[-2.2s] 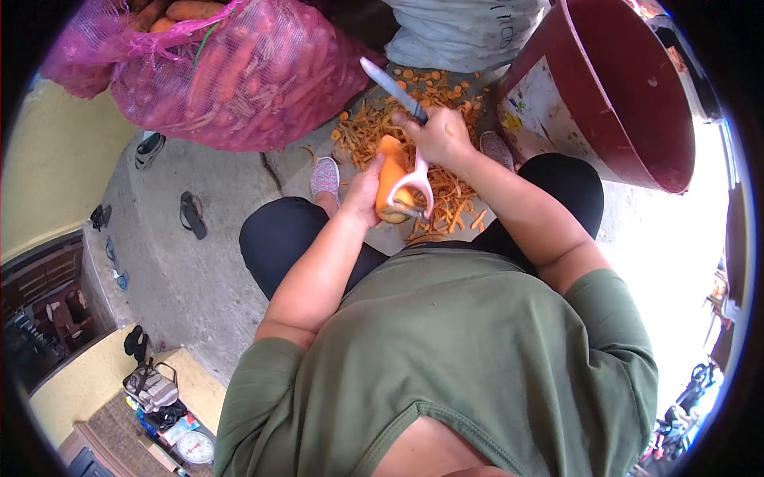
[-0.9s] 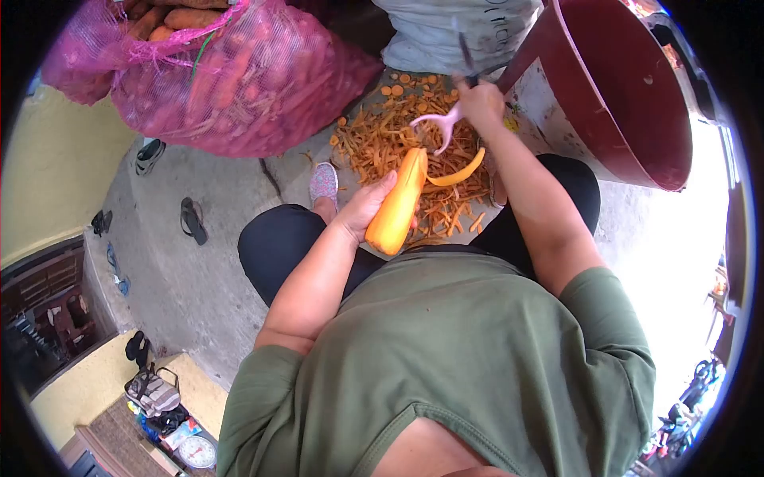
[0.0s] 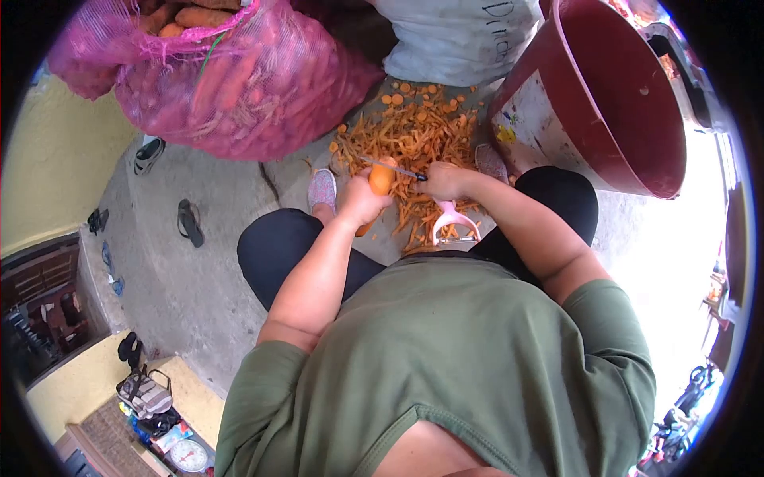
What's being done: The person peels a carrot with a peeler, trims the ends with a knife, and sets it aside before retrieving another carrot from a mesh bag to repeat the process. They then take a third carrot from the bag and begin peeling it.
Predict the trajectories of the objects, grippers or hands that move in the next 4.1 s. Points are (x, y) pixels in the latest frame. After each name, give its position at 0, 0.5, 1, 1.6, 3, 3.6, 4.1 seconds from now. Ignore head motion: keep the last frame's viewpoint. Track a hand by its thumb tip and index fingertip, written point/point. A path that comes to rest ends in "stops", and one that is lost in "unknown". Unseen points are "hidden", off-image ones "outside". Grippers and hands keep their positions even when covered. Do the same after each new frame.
pink Y-shaped peeler: (450, 217) (467, 195) (443, 193) (455, 168) (472, 203) (460, 217) (463, 215)
black-handled knife: (401, 171) (443, 156) (420, 137) (425, 124) (440, 163) (397, 163) (403, 167)
thick carrot: (377, 191) (380, 189) (384, 186) (378, 164) (391, 181) stops
left hand: (388, 200)/(376, 174) (397, 196)/(392, 176) (370, 151)/(394, 163) (313, 142)/(374, 138) (406, 199)/(405, 175) (400, 193)/(388, 167) (394, 199)/(385, 175)
right hand: (414, 189)/(437, 192) (457, 181)/(461, 180) (417, 161)/(431, 169) (418, 132)/(418, 160) (456, 186)/(463, 180) (419, 180)/(433, 181) (425, 181)/(438, 181)

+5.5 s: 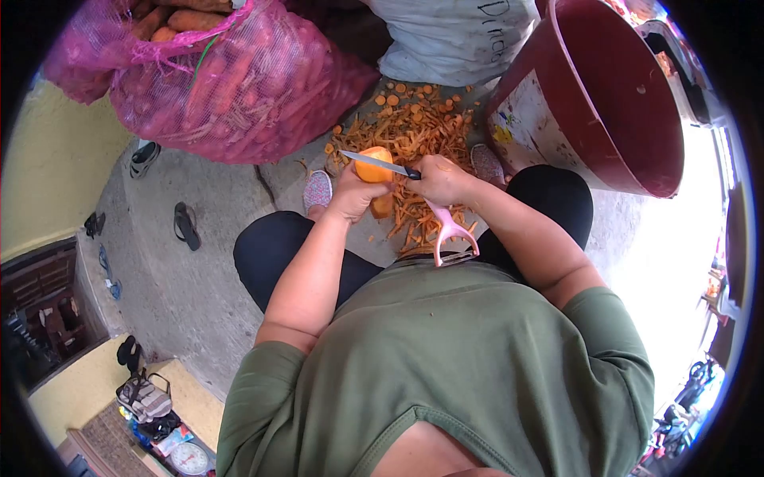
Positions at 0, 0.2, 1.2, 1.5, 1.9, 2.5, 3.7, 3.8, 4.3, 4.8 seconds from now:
pink Y-shaped peeler: (450, 229) (446, 213) (456, 209) (455, 189) (465, 174) (459, 169) (425, 197) (438, 153) (425, 156) (428, 160)
black-handled knife: (388, 166) (404, 152) (416, 160) (420, 147) (424, 115) (424, 110) (431, 104) (447, 77) (429, 75) (427, 70)
thick carrot: (376, 176) (380, 183) (610, 96) hidden hidden hidden hidden hidden hidden hidden
long tapered carrot: (199, 4) (199, 4) (199, 4) (199, 4) (194, 8) outside (412, 195) (419, 215) (403, 211) (405, 214)
left hand: (392, 185)/(384, 159) (395, 198)/(392, 165) (332, 13)/(333, 13) outside outside outside/(113, 9) (400, 179)/(423, 187) (411, 193)/(430, 205) (390, 181)/(411, 188) (394, 182)/(413, 190)
right hand: (410, 185)/(423, 188) (423, 177)/(430, 177) (437, 175)/(448, 173) (427, 169)/(433, 176) (423, 146)/(435, 162) (418, 139)/(429, 155) (418, 127)/(434, 147) (435, 94)/(454, 110) (421, 91)/(437, 106) (420, 94)/(440, 113)

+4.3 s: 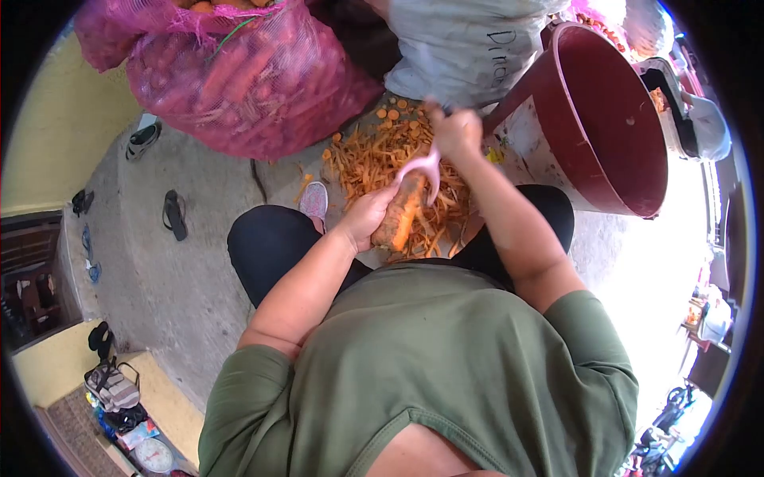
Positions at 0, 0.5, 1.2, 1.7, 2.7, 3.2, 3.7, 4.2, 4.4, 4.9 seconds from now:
pink Y-shaped peeler: (426, 163) (429, 166) (463, 135) (430, 186) (444, 158) (462, 149) (468, 147) (459, 155) (439, 149) (431, 172)
black-handled knife: (438, 89) (438, 85) (498, 80) (448, 118) (469, 96) (491, 93) (503, 94) (490, 101) (478, 99) (449, 104)
left hand: (394, 180)/(412, 191) (397, 182)/(413, 192) (402, 180)/(418, 193) (405, 183)/(420, 197) (405, 187)/(417, 205) (405, 191)/(419, 208) (403, 190)/(419, 205) (404, 185)/(420, 199) (391, 175)/(414, 186) (405, 189)/(419, 205)
right hand: (430, 103)/(442, 119) (429, 106)/(444, 125) (477, 93)/(494, 123) (426, 135)/(450, 149) (455, 115)/(472, 136) (475, 109)/(487, 133) (470, 116)/(485, 138) (469, 116)/(488, 143) (459, 118)/(476, 138) (434, 131)/(456, 146)

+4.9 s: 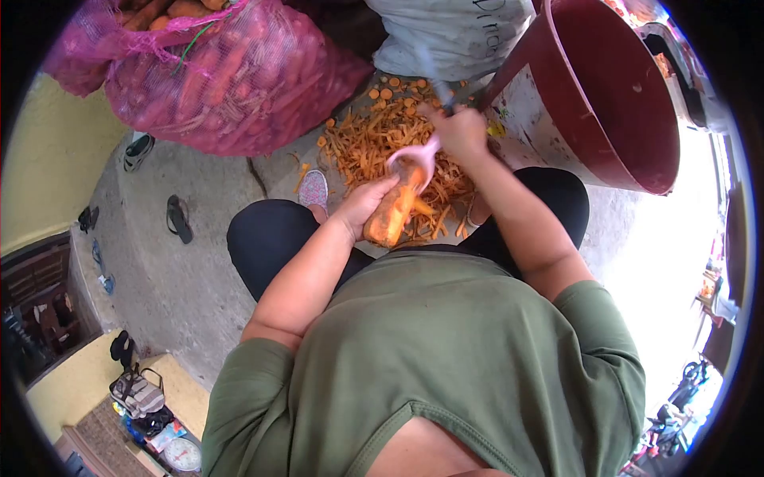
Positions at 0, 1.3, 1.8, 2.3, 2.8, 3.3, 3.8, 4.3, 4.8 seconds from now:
pink Y-shaped peeler: (423, 155) (411, 175) (410, 180) (405, 199) (449, 128) (426, 161) (448, 132) (429, 146) (450, 132)
black-handled knife: (436, 80) (417, 102) (418, 103) (401, 115) (480, 69) (445, 92) (477, 76) (450, 86) (477, 77)
left hand: (395, 176)/(412, 192) (388, 170)/(405, 179) (385, 164)/(404, 176) (388, 168)/(408, 181) (388, 174)/(410, 192) stops
right hand: (422, 111)/(448, 124) (403, 128)/(428, 136) (401, 131)/(427, 140) (391, 149)/(418, 149) (459, 92)/(481, 114) (422, 113)/(449, 122) (453, 93)/(473, 110) (430, 103)/(453, 119) (455, 96)/(475, 114)

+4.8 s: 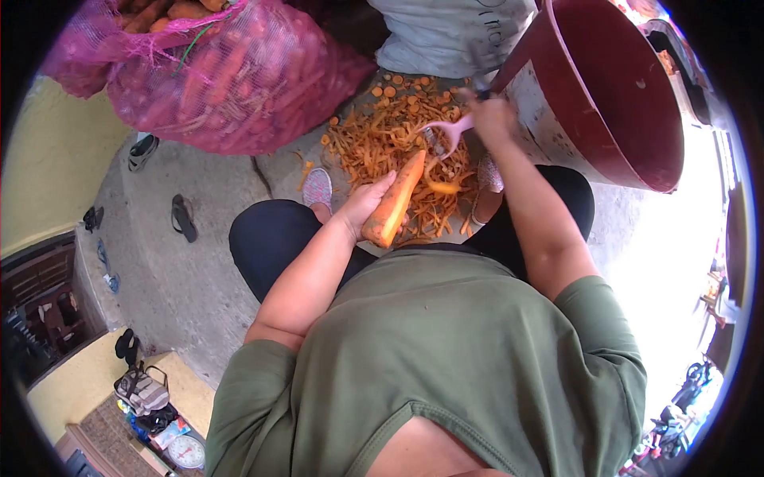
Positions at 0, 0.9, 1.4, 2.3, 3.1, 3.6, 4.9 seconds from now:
pink Y-shaped peeler: (452, 129) (418, 165) (414, 177) (409, 186) (424, 159) (407, 201) (437, 138)
black-handled knife: (479, 74) (428, 94) (412, 99) (418, 102) (427, 82) (401, 114) (465, 84)
left hand: (391, 172)/(408, 187) (391, 167)/(406, 182) (390, 171)/(408, 184) (385, 167)/(404, 177) (392, 167)/(410, 183) (387, 162)/(411, 175) (406, 198)/(413, 190)
right hand: (457, 93)/(477, 111) (412, 119)/(439, 128) (404, 127)/(431, 137) (400, 132)/(426, 139) (418, 112)/(443, 119) (393, 142)/(417, 141) (442, 91)/(467, 104)

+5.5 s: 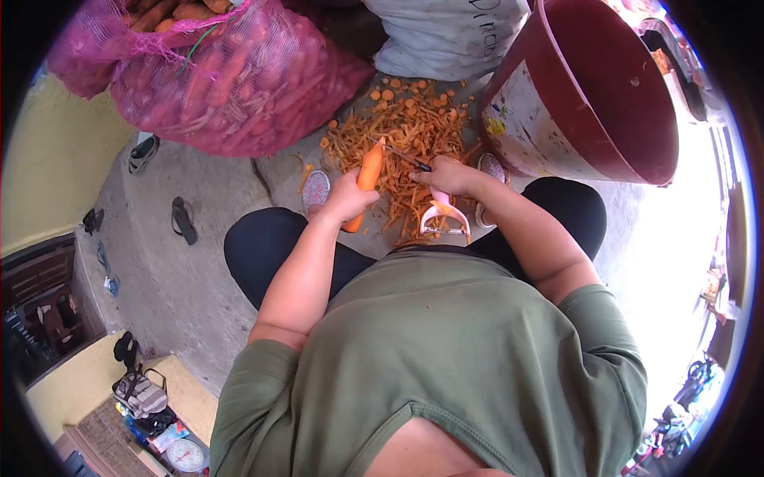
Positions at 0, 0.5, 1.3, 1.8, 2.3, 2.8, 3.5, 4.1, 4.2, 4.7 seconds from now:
pink Y-shaped peeler: (442, 209) (440, 208) (462, 194) (452, 223) (448, 224) (453, 221) (442, 217) (453, 200) (446, 215) (451, 218)
black-handled knife: (407, 159) (410, 165) (421, 123) (406, 176) (405, 174) (411, 174) (397, 163) (431, 158) (409, 162) (399, 170)
long tapered carrot: (365, 182) (375, 187) (397, 183) (378, 184) (382, 188) (381, 193) (383, 184) (380, 184) (382, 185) (383, 191)
left hand: (373, 195)/(369, 179) (386, 203)/(381, 183) (397, 190)/(399, 170) (395, 191)/(387, 173) (395, 193)/(388, 173) (395, 197)/(396, 178) (402, 183)/(390, 165) (402, 182)/(394, 164) (405, 184)/(398, 165) (401, 195)/(397, 176)
right hand: (411, 177)/(435, 187) (420, 180)/(433, 189) (422, 163)/(424, 170) (416, 194)/(434, 200) (424, 201)/(428, 195) (430, 187)/(439, 187) (420, 186)/(432, 186) (440, 174)/(448, 172) (425, 179)/(436, 184) (422, 188)/(437, 184)

